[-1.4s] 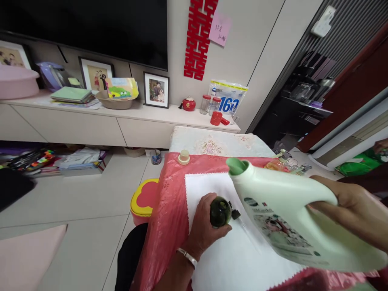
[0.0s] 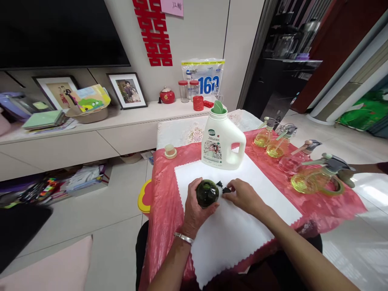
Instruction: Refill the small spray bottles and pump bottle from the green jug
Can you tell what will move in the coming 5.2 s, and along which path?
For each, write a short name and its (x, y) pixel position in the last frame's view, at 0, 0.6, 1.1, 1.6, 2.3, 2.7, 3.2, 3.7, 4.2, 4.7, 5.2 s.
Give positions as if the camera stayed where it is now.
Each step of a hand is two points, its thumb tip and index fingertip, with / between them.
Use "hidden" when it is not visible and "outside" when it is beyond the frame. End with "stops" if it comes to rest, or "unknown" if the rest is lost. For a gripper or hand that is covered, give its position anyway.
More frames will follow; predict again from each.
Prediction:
black pump head with tube: (226, 190) (237, 154) (200, 176) (198, 185) (200, 185) (201, 183) (203, 181) (206, 182) (214, 184) (209, 185) (208, 183)
left hand: (218, 203)/(201, 180) (220, 205)/(202, 180) (221, 204)/(203, 181) (218, 204)/(202, 180) (218, 203)/(204, 180) (219, 203)/(204, 181) (218, 203)/(203, 181) (217, 202)/(203, 181) (212, 198)/(198, 180) stops
right hand: (225, 191)/(230, 189) (243, 160)/(242, 146) (209, 179)/(206, 169) (205, 188)/(203, 181) (208, 191)/(204, 170) (208, 191)/(207, 164) (207, 190)/(212, 160) (208, 190)/(211, 162) (203, 195)/(202, 185) (200, 198)/(201, 186) (198, 194)/(205, 188)

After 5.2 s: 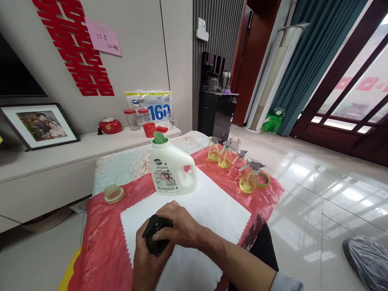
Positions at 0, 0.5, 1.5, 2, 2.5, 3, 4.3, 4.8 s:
dark green round pump bottle: (156, 238) (157, 238) (177, 217) (222, 184) (223, 182) (225, 179) stops
black pump head with tube: (153, 224) (151, 225) (181, 191) (226, 167) (229, 167) stops
left hand: (169, 237)/(150, 221) (170, 236)/(151, 225) (175, 237)/(150, 218) (174, 233)/(158, 217) (173, 233)/(160, 218) (173, 233)/(160, 219) (169, 271)/(176, 241) (165, 286)/(164, 255)
right hand: (147, 241)/(156, 229) (146, 241)/(156, 225) (175, 201)/(180, 195) (222, 171)/(225, 168) (221, 178)/(226, 171) (223, 177)/(227, 171) (205, 234)/(209, 213) (205, 236)/(209, 212)

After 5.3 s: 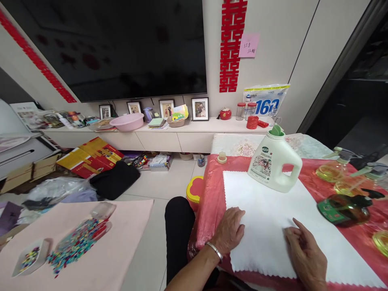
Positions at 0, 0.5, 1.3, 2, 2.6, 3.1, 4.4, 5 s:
pale green detergent jug: (273, 162) (273, 162) (273, 162) (273, 162) (273, 162) (273, 162) (268, 166) (264, 197)
left hand: (241, 227)/(246, 214) (241, 227)/(246, 213) (251, 208)/(245, 183) (247, 214)/(255, 190) stops
right hand: (288, 231)/(295, 222) (288, 232)/(292, 223) (288, 218)/(302, 197) (292, 219)/(297, 194) (294, 219)/(296, 193) (291, 218)/(294, 193) (281, 164)/(282, 169) (284, 194)/(285, 201)

